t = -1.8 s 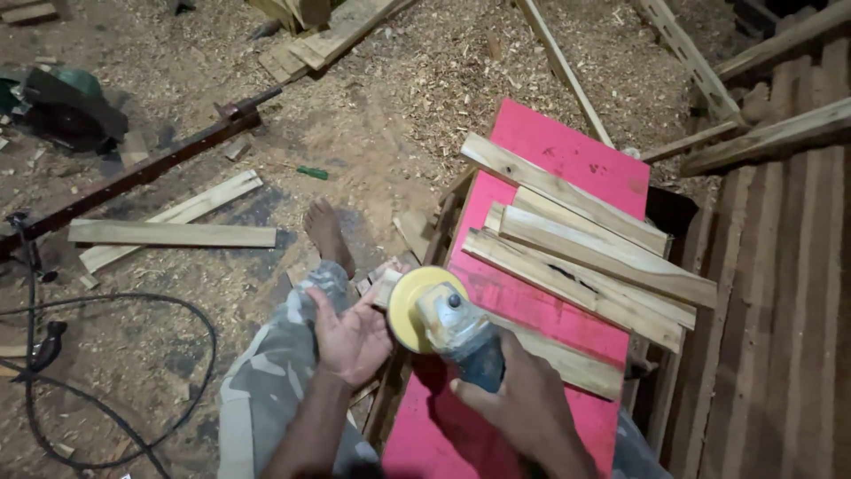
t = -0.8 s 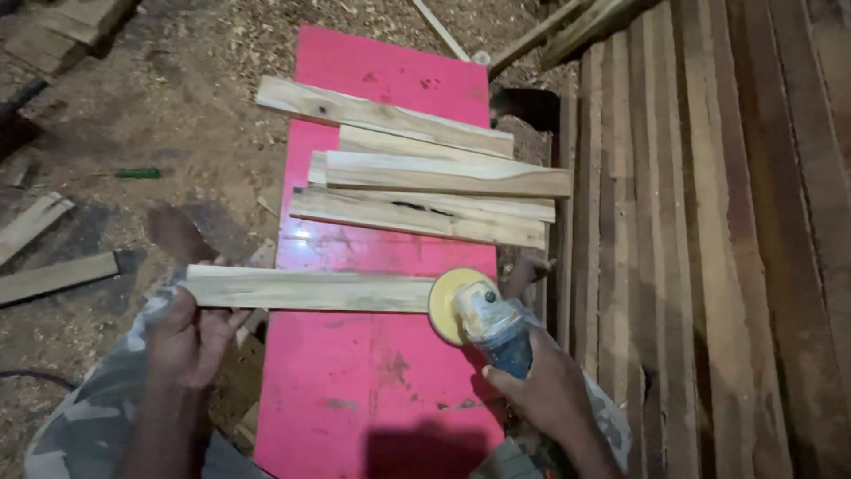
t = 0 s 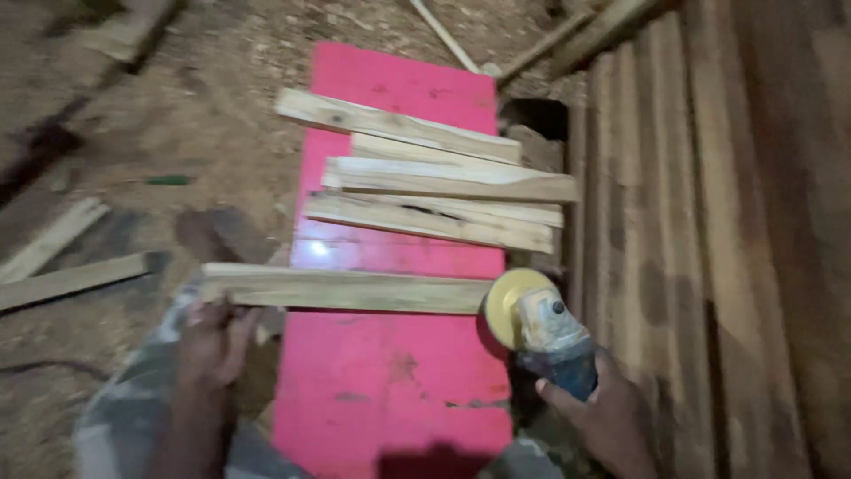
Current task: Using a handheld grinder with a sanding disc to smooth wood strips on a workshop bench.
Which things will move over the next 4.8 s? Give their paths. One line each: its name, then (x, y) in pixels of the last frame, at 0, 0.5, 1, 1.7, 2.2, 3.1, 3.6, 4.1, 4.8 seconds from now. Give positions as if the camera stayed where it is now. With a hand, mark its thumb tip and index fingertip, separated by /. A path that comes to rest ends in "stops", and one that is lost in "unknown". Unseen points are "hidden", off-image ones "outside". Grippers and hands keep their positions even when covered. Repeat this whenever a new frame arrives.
angle grinder with yellow sanding disc: (548, 333) (273, 304) (350, 313) (566, 334) (494, 324) (355, 336) (508, 347) (568, 345) (302, 298)
plain pale wood strip: (351, 290) (370, 292) (353, 293) (345, 299) (328, 298) (318, 314) (326, 307) (333, 307) (343, 305)
left hand: (223, 294)/(231, 279) (231, 299)/(231, 265) (230, 301)/(232, 273) (216, 307)/(216, 276) (155, 292)/(176, 288) (165, 293)/(174, 291) (157, 293)/(176, 288) (158, 293)/(200, 276) (191, 290)/(217, 263)
right hand: (538, 383)/(577, 351) (287, 372)/(321, 288) (355, 373)/(392, 301) (562, 380)/(593, 361) (492, 385)/(520, 330) (371, 403)/(399, 315) (514, 401)/(542, 354) (564, 394)/(597, 365) (311, 368)/(351, 284)

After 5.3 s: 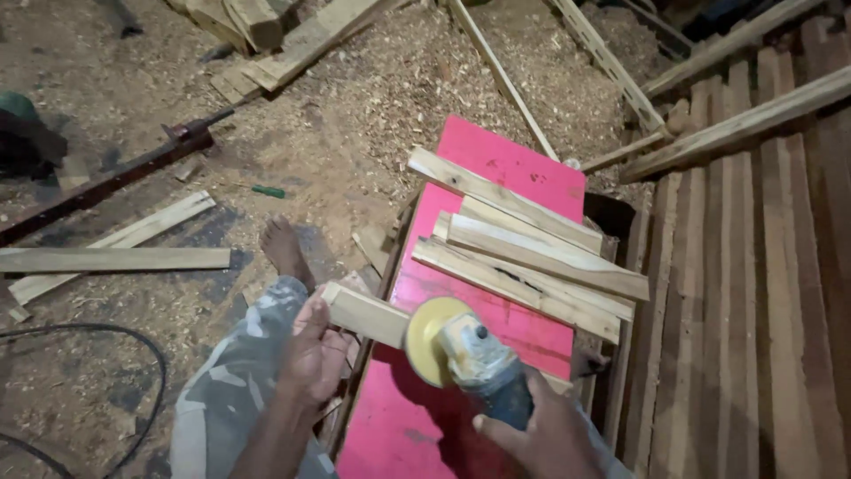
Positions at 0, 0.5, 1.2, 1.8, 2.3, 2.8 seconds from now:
angle grinder with yellow sanding disc: (473, 359) (596, 420) (578, 409) (386, 360) (499, 382) (622, 412)
plain pale wood strip: (441, 343) (414, 341) (419, 327) (440, 336) (426, 327) (398, 334)
left hand: (317, 303)/(335, 284) (307, 302)/(324, 287) (290, 287)/(307, 293) (291, 277)/(318, 290) (291, 274)/(304, 284) (285, 278)/(303, 303)
right hand: (478, 422)/(511, 357) (599, 476)/(625, 445) (573, 469)/(594, 418) (402, 436)/(439, 339) (500, 450)/(532, 393) (620, 455)/(644, 445)

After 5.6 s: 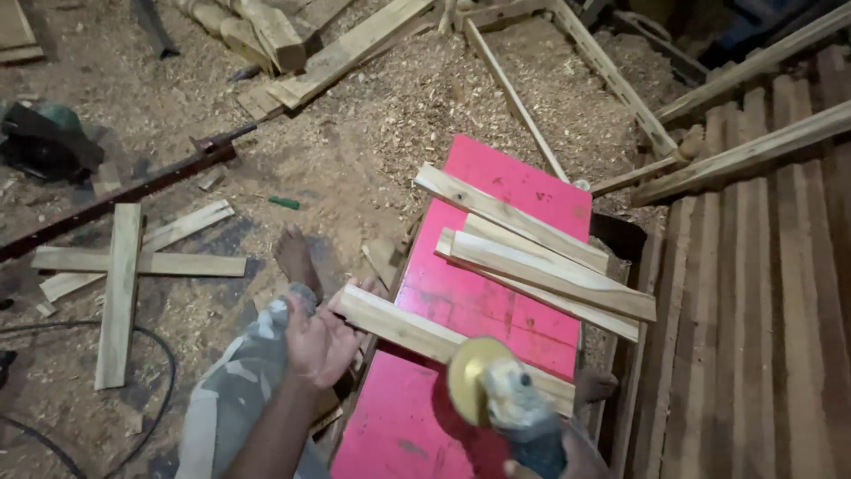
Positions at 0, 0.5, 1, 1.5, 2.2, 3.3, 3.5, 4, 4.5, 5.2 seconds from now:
angle grinder with yellow sanding disc: (508, 402) (434, 352) (406, 335) (460, 363) (550, 406) (643, 441) (619, 429) (518, 395) (442, 354) (400, 340)
wood strip with black streak: (449, 347) (451, 350) (462, 353) (453, 350) (453, 354) (418, 346) (419, 344) (428, 346) (433, 338) (435, 340)
left hand: (283, 292)/(359, 281) (271, 300)/(364, 283) (270, 301)/(370, 285) (322, 302)/(365, 282) (347, 302)/(362, 289) (334, 302)/(331, 285) (336, 301)/(331, 281) (340, 301)/(340, 282) (256, 302)/(346, 280) (252, 303)/(348, 282)
right hand: outside/(539, 425) (434, 408)/(468, 351) (408, 393)/(445, 341) (459, 419)/(494, 371) (546, 461)/(586, 418) outside/(674, 468) outside/(651, 460) (520, 453)/(550, 406) (440, 408)/(479, 354) (403, 399)/(435, 338)

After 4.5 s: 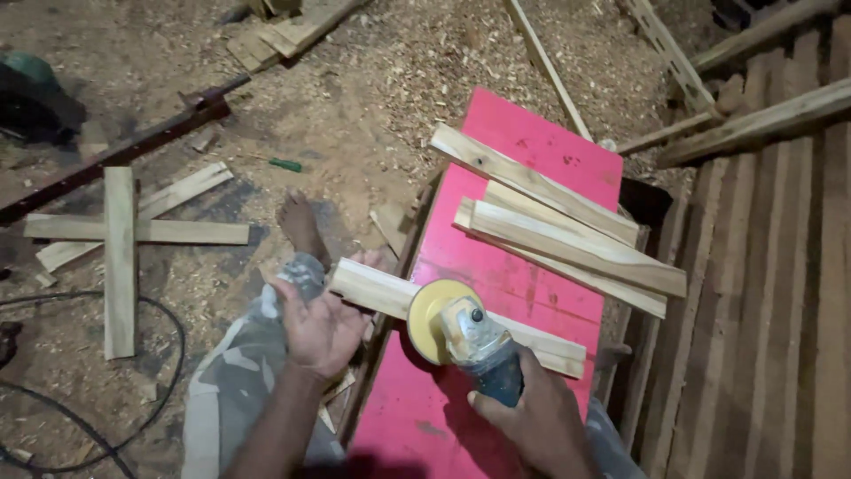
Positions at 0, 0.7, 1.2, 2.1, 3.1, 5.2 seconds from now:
angle grinder with yellow sanding disc: (468, 338) (425, 325) (501, 358) (606, 402) (638, 429) (518, 379)
wood strip with black streak: (455, 318) (457, 319) (452, 318) (446, 318) (455, 315) (473, 331)
left hand: (268, 281)/(363, 257) (263, 283)/(366, 259) (353, 283)/(361, 261) (358, 281)/(361, 261) (358, 289)/(362, 276) (339, 267)/(355, 275)
right hand: (468, 395)/(507, 338) (431, 389)/(462, 322) (500, 418)/(536, 368) (603, 457)/(639, 431) outside/(680, 453) outside/(554, 416)

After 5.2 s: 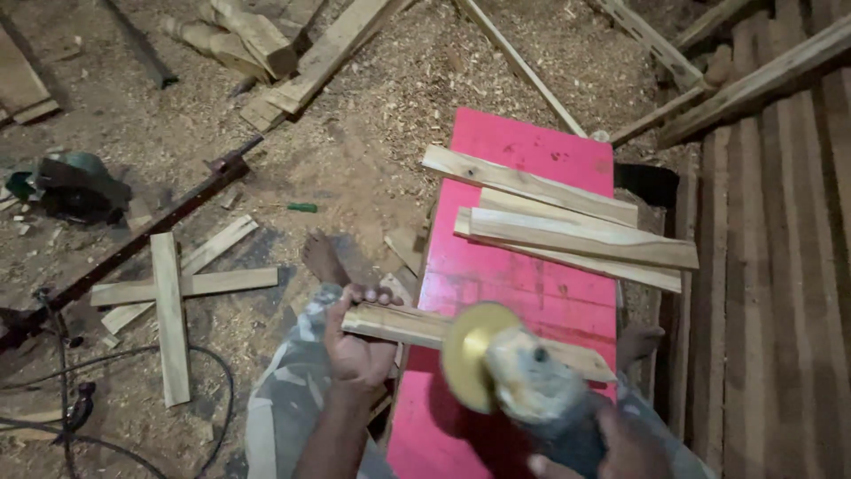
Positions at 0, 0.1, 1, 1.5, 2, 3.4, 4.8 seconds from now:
angle grinder with yellow sanding disc: (527, 383) (475, 372) (591, 412) (727, 465) (574, 374) (701, 425) (516, 373)
wood strip with black streak: (472, 341) (445, 347) (528, 357) (532, 348) (471, 334) (543, 334) (427, 321)
left hand: (340, 296)/(355, 302) (340, 295)/(354, 302) (339, 299)/(353, 308) (319, 299)/(342, 302) (354, 306)/(367, 289) (345, 314)/(356, 297) (305, 292)/(330, 301)
right hand: outside/(568, 416) (489, 444)/(528, 363) (601, 477)/(638, 406) outside (577, 438)/(616, 380) (698, 476)/(732, 461) (520, 439)/(551, 378)

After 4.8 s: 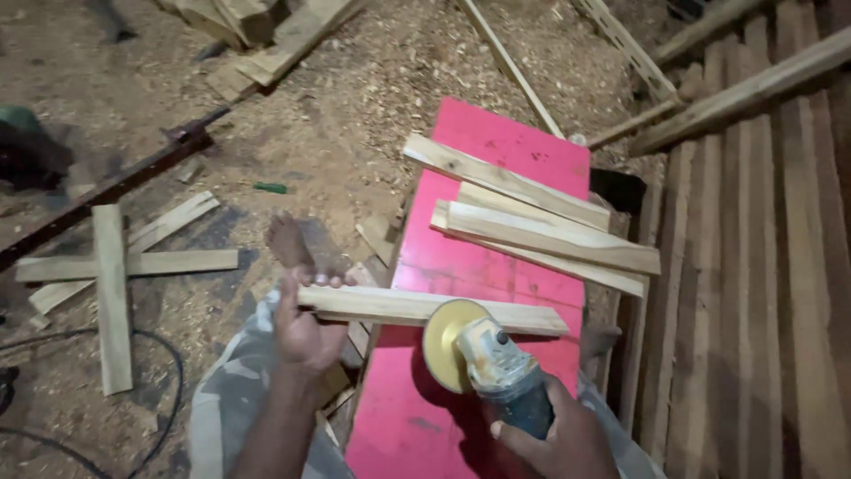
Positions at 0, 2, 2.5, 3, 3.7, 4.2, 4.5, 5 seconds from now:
angle grinder with yellow sanding disc: (492, 363) hidden hidden hidden (400, 299) (373, 288) (411, 303) (469, 331)
wood strip with black streak: (428, 310) (107, 316) stops
two-tone white and brown wood strip: (553, 239) (565, 229) (458, 269) (390, 283) (416, 298) (421, 308) (411, 303) (413, 306)
left hand: (280, 276)/(306, 286) (479, 231)/(489, 196) (381, 272)/(364, 229) (229, 264)/(295, 231) (208, 285)/(319, 240) (215, 289)/(324, 250) (213, 286)/(319, 246) (294, 276)/(313, 252)

